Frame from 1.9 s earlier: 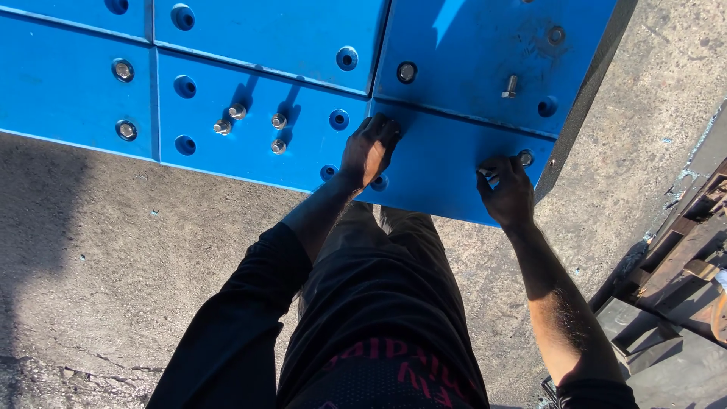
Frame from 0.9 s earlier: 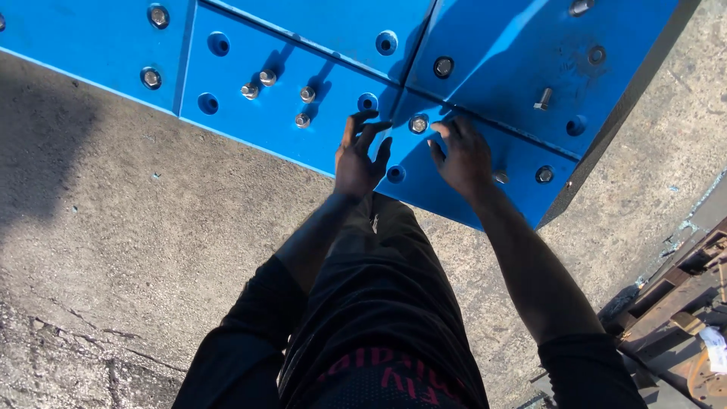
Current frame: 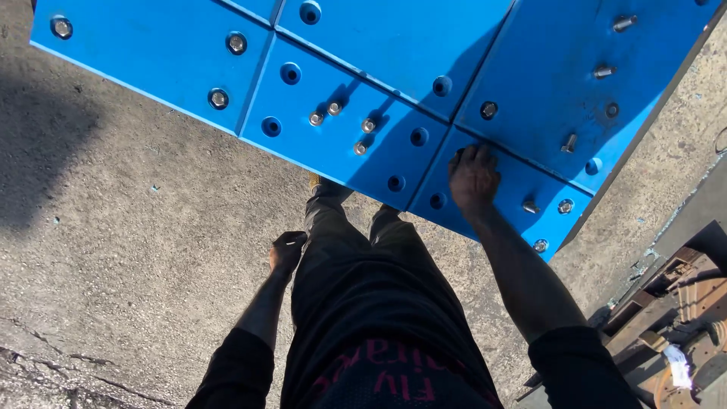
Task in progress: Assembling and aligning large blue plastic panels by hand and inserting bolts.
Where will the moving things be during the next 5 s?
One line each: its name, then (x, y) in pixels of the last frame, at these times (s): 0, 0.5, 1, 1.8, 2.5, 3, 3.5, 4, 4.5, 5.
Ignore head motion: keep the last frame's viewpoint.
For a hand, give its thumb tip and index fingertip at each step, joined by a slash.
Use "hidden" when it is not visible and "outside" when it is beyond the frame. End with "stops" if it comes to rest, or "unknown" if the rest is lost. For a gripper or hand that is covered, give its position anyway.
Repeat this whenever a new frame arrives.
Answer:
steel hex bolt: (463, 156) (492, 185) (487, 170) stops
left hand: (305, 234)/(302, 232) (302, 207)/(298, 200) (311, 171)/(316, 151) (315, 169)/(321, 147) (322, 161)/(324, 133) (317, 166)/(325, 144) (305, 165)/(314, 143) (306, 162)/(315, 144) (304, 165)/(311, 143) (300, 169)/(309, 143)
right hand: (455, 155)/(470, 157) (485, 186)/(498, 181) (420, 223)/(432, 201) (421, 216)/(434, 199) (423, 214)/(440, 193) (423, 212)/(443, 191) (416, 210)/(433, 196) (417, 214)/(430, 195) (416, 212)/(425, 196) (408, 213)/(423, 193)

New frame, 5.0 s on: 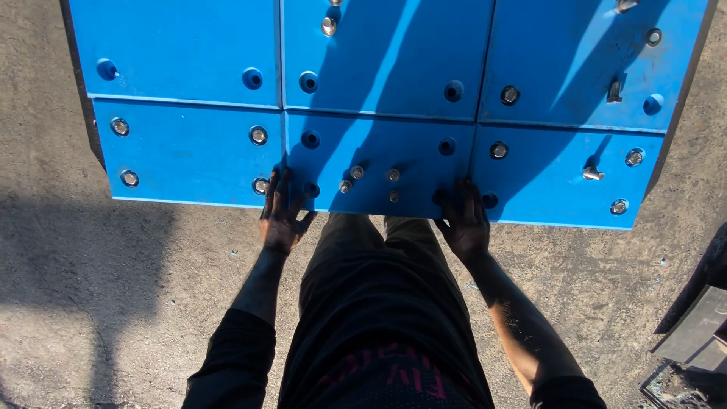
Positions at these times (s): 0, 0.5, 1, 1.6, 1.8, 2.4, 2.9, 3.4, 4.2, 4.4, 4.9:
steel hex bolt: (344, 186) (342, 190) (307, 190) (290, 184) (288, 179) (287, 166) (264, 172) (296, 157) (291, 130) (301, 130) (288, 120)
steel hex bolt: (393, 197) (393, 203) (447, 157) (437, 146) (444, 147) (446, 143) (434, 147) (451, 140) (430, 144) (428, 126) (428, 126)
left hand: (316, 213)/(312, 190) (346, 210)/(340, 188) (315, 197)/(312, 185) (301, 190)/(296, 179) (298, 183)/(294, 174) (297, 171)/(292, 163) (280, 176)/(272, 167) (297, 159)/(298, 158) (290, 137)/(292, 119) (294, 123)/(299, 124) (294, 120)/(289, 115)
right hand: (431, 218)/(439, 195) (391, 206)/(396, 197) (444, 162)/(451, 151) (440, 154)/(440, 141) (447, 144)/(455, 145) (441, 143)/(459, 138) (432, 154)/(441, 148) (441, 151)/(447, 150) (424, 146)/(430, 149) (383, 178)/(388, 155) (394, 170)/(403, 166)

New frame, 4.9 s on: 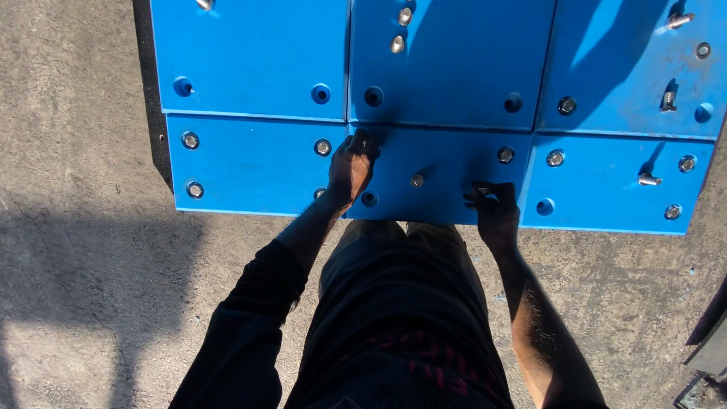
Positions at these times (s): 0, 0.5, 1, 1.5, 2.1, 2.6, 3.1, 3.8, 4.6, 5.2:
steel hex bolt: (477, 190) (501, 201) (501, 203) (506, 202) (502, 198) (498, 199) (500, 197) (501, 200) (498, 196) (496, 192)
left hand: (375, 145)/(370, 141) (375, 147)/(376, 145) (381, 152)/(379, 148) (365, 175)/(363, 165) (365, 153)/(361, 145) (374, 147)/(371, 136) (371, 149)/(374, 140) (363, 144)/(375, 138) (375, 154)/(374, 141) (372, 148)/(373, 137)
right hand: (472, 192)/(480, 188) (503, 203)/(505, 194) (498, 202)/(500, 196) (504, 201)/(503, 199) (497, 195)/(510, 200) (494, 201)/(509, 199) (494, 199)/(510, 198) (496, 202)/(505, 205) (467, 198)/(478, 190) (409, 183)/(413, 175)

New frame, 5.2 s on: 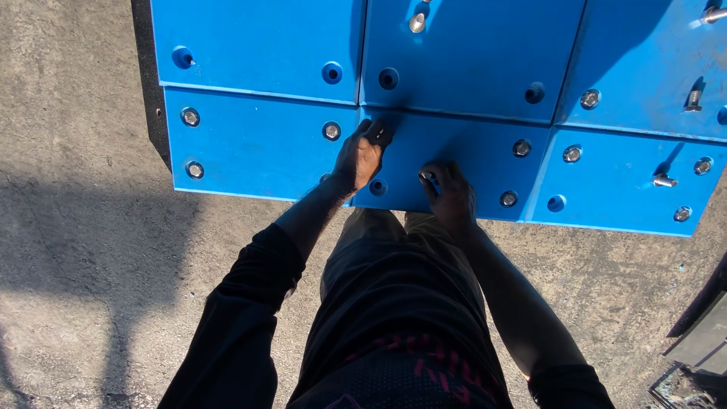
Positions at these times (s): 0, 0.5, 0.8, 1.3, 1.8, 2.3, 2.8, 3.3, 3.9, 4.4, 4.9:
steel hex bolt: (383, 134) (411, 125) stops
steel hex bolt: (427, 176) (423, 186) (412, 210) (386, 184) (396, 179) (398, 174) (397, 173) (401, 174) (408, 170) (431, 171) (439, 169)
steel hex bolt: (509, 199) (509, 199) (509, 199) (529, 197) (536, 196) (543, 194) (546, 193) (551, 185) stops
left hand: (383, 139)/(385, 127) (397, 163)/(400, 151) (406, 209)/(407, 202) (394, 190)/(392, 178) (406, 182)/(406, 176) (408, 182)/(414, 172) (407, 181)/(409, 169) (402, 187)/(415, 178) (386, 209)/(379, 204) (352, 219)/(347, 213) (351, 219)/(348, 213)
right hand: (420, 179)/(425, 171) (426, 189)/(432, 178) (423, 214)/(427, 202) (525, 197)/(526, 193) (527, 199)/(528, 192) (530, 195)/(532, 191) (533, 194)/(534, 189) (486, 192)/(487, 186) (408, 180)/(408, 169) (412, 175)/(423, 171) (420, 174)/(437, 167)

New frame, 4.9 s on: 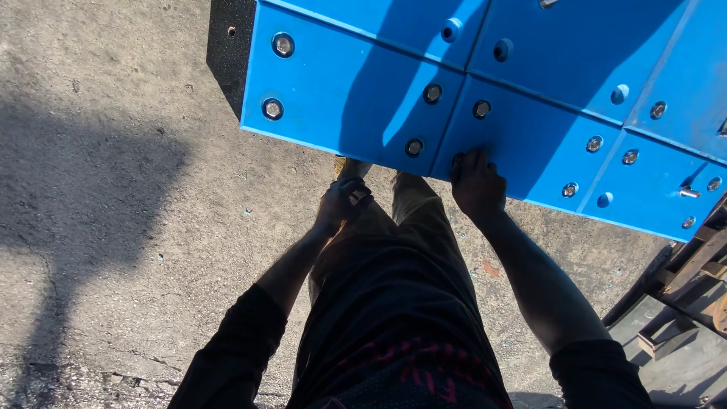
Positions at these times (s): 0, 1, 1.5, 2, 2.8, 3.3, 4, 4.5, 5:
steel hex bolt: (461, 162) (464, 157) (466, 170) (468, 172) (463, 163) (456, 157) (411, 174) (417, 179) (467, 175)
steel hex bolt: (570, 190) (570, 190) (570, 190) (570, 190) (570, 190) (570, 190) (533, 203) (559, 212) (567, 205)
left hand: (371, 200)/(368, 193) (368, 193)/(363, 188) (366, 191)/(361, 188) (364, 190)/(361, 188) (389, 194)/(386, 187) (459, 171)/(464, 160) (421, 173)/(433, 159) (397, 194)/(410, 180) (494, 139)/(495, 123)
right hand: (453, 164)/(471, 161) (456, 158)/(471, 158) (459, 165)/(476, 167) (460, 169)/(473, 169) (462, 163)/(479, 164) (567, 204)/(577, 196) (517, 218)/(515, 204) (546, 225)/(543, 211) (625, 136)/(632, 134)

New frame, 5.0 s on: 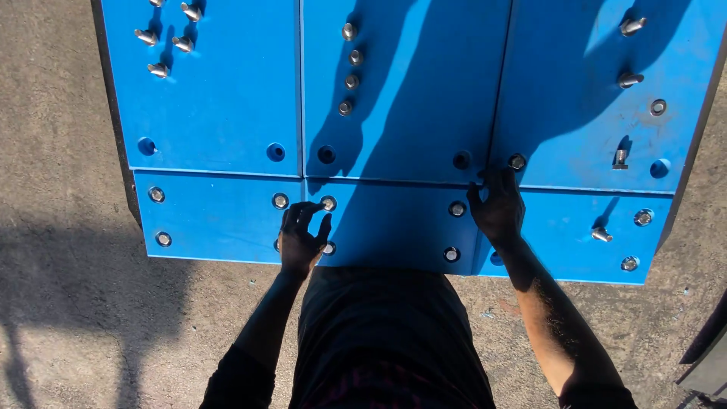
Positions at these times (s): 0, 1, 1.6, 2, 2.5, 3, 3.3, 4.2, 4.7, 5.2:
large blue plastic panel: (207, 82) (207, 82) (207, 82) (207, 82) (207, 82) (207, 82) (220, 76) (245, 82) (219, 80) (216, 82)
left hand: (329, 218)/(323, 207) (323, 173)/(324, 152) (326, 182)/(332, 158) (328, 196)/(327, 169) (335, 206)/(331, 180) (310, 180)/(309, 157) (123, 104)/(111, 106) (143, 97)/(133, 103) (142, 93)/(135, 101) (160, 147)/(138, 143)
right hand: (472, 185)/(482, 181) (470, 168)/(466, 154) (477, 8)/outside outside outside outside outside outside outside (434, 177)/(441, 162)

